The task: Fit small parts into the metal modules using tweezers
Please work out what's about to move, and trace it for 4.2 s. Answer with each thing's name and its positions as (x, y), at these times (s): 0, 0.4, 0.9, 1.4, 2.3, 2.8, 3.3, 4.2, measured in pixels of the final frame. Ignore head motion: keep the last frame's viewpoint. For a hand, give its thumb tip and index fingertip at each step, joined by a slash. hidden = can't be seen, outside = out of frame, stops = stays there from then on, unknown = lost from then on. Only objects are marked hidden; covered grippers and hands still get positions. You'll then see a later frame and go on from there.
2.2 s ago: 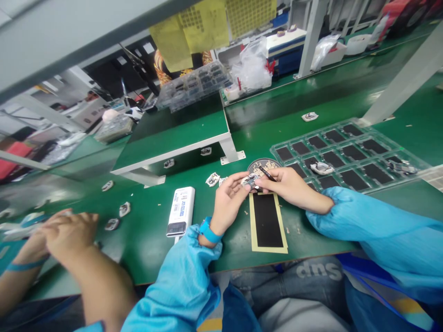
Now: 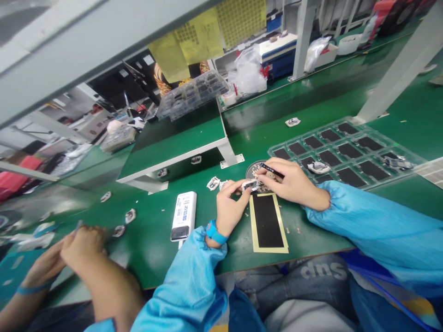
black tweezers: (272, 172) (264, 185) (270, 170) (272, 158) (265, 182) (264, 179) (266, 178) (266, 184)
small white and metal module: (250, 185) (248, 187) (221, 179) (205, 157) stops
small white and metal module: (196, 160) (196, 160) (196, 160) (191, 164) (245, 194) (247, 202) stops
left hand: (250, 188)/(252, 181) (251, 189)/(254, 182) (221, 179)/(222, 173) (201, 161)/(192, 162) (249, 210)/(247, 188) (250, 200)/(250, 196) (248, 201)/(250, 196) (247, 202)/(249, 195)
right hand: (261, 177)/(257, 176) (258, 187)/(252, 185) (265, 175)/(264, 175) (265, 169)/(276, 180) (259, 194)/(259, 193) (255, 191)/(258, 189) (257, 189)/(258, 187) (254, 193)/(253, 192)

